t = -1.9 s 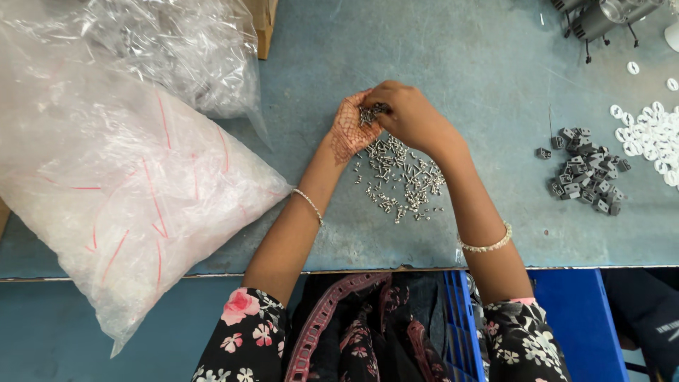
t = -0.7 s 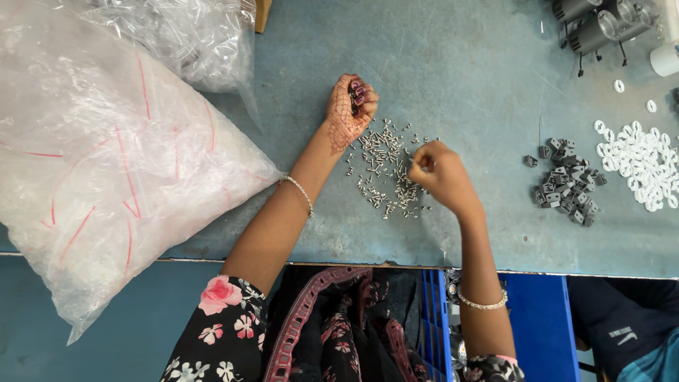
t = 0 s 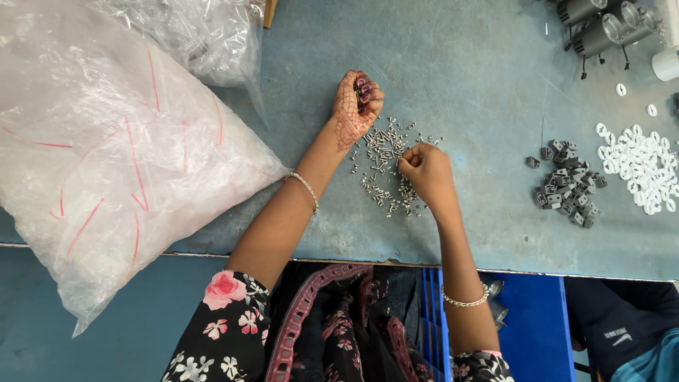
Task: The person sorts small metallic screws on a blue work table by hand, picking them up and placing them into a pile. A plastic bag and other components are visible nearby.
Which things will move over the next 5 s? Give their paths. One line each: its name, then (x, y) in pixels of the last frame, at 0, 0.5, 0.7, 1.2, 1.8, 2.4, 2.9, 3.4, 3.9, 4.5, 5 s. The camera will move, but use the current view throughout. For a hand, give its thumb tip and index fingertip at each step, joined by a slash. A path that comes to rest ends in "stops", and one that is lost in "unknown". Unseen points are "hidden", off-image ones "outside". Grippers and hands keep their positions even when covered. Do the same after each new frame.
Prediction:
right hand: (402, 163)/(406, 163) (406, 149)/(404, 150) (421, 124)/(408, 120) (389, 137)/(392, 134) (402, 120)/(394, 121) (381, 139)/(383, 138) (398, 128)/(390, 131) (371, 133)/(376, 133) (409, 113)/(404, 115) (373, 147)/(374, 144) (401, 144)/(395, 145)

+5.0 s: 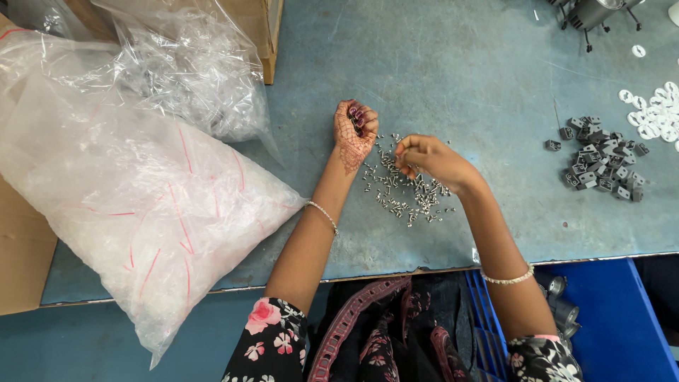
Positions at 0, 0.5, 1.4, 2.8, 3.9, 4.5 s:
right hand: (402, 158)/(396, 161) (393, 183)/(394, 181) (397, 162)/(389, 165) (383, 144)/(386, 147) (421, 139)/(415, 141) (408, 146)/(409, 143)

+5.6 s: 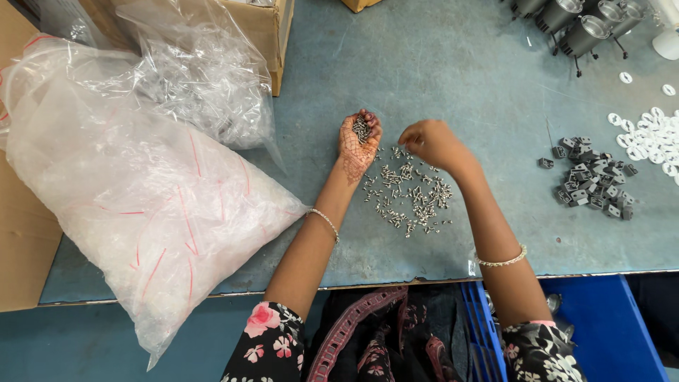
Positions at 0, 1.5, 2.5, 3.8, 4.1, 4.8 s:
handful of small metal screws: (361, 129) (347, 134) stops
left hand: (360, 113)/(362, 114) (345, 116)/(342, 128) stops
right hand: (410, 146)/(400, 140) (427, 182)/(421, 176) (400, 174)/(400, 168) (386, 163)/(389, 162) (398, 157)/(391, 159) (398, 163)/(394, 164)

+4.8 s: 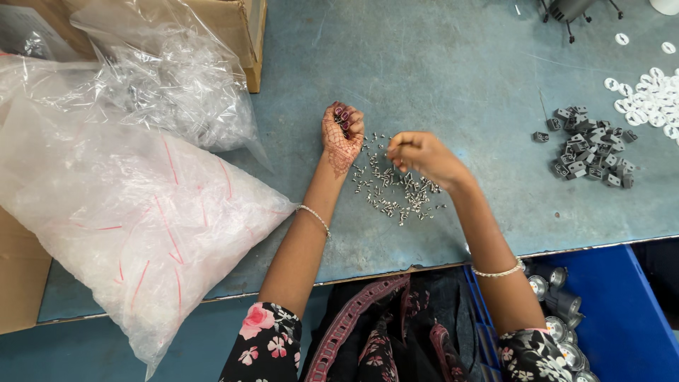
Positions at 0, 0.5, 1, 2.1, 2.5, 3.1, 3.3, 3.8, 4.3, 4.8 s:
small bunch of metal screws: (403, 150) (403, 161) hidden (410, 161) (417, 161) (406, 166) (405, 172) (395, 174) (400, 174) (390, 177)
right hand: (393, 153)/(390, 154) (393, 173)/(388, 168) (393, 182)/(395, 174) (399, 168)/(403, 165) (401, 169)/(408, 165) (402, 162)/(397, 164) (389, 181)/(389, 180) (384, 189)/(385, 185) (389, 187)/(382, 182) (386, 192)/(383, 190)

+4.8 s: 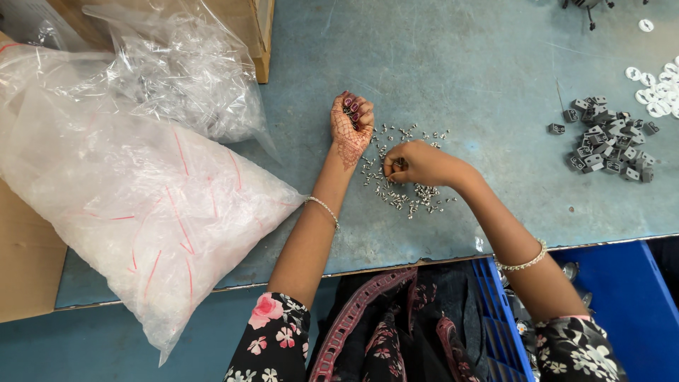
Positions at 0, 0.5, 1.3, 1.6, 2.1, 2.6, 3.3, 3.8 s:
small bunch of metal screws: (399, 164) (399, 172) (400, 154) (391, 157) (408, 168) (410, 174) (413, 181) (419, 159)
right hand: (394, 180)/(391, 178) (396, 184)/(400, 181) (390, 166)/(389, 162) (387, 169)/(389, 166) (394, 179)/(390, 178) (393, 185)/(397, 183) (401, 192)/(408, 190) (404, 170)/(408, 168)

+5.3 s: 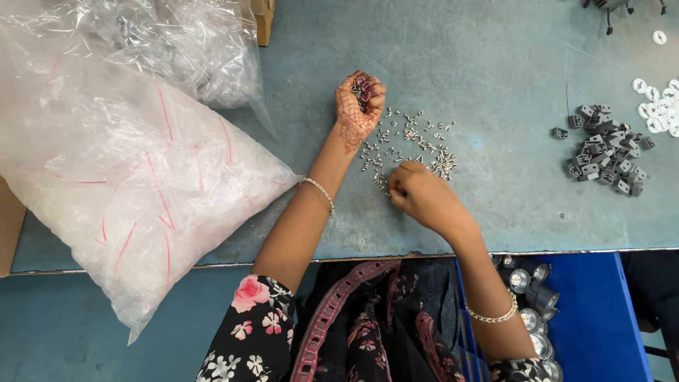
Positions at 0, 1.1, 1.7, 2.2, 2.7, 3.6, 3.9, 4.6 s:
handful of small metal screws: (360, 94) (360, 94) (360, 94) (364, 83) (361, 106) (329, 204) (329, 207) (324, 206)
left hand: (362, 71)/(357, 86) (362, 70)/(358, 86) (362, 70)/(358, 86) (367, 61)/(361, 79) (364, 81)/(357, 98) (331, 175)/(320, 200) (328, 177)/(319, 201) (324, 177)/(315, 201)
right hand: (394, 193)/(395, 188) (428, 167)/(425, 159) (428, 170)/(430, 167) (491, 162)/(479, 154) (463, 158)/(466, 156) (459, 172)/(465, 173) (446, 173)/(460, 175) (467, 176)/(465, 175)

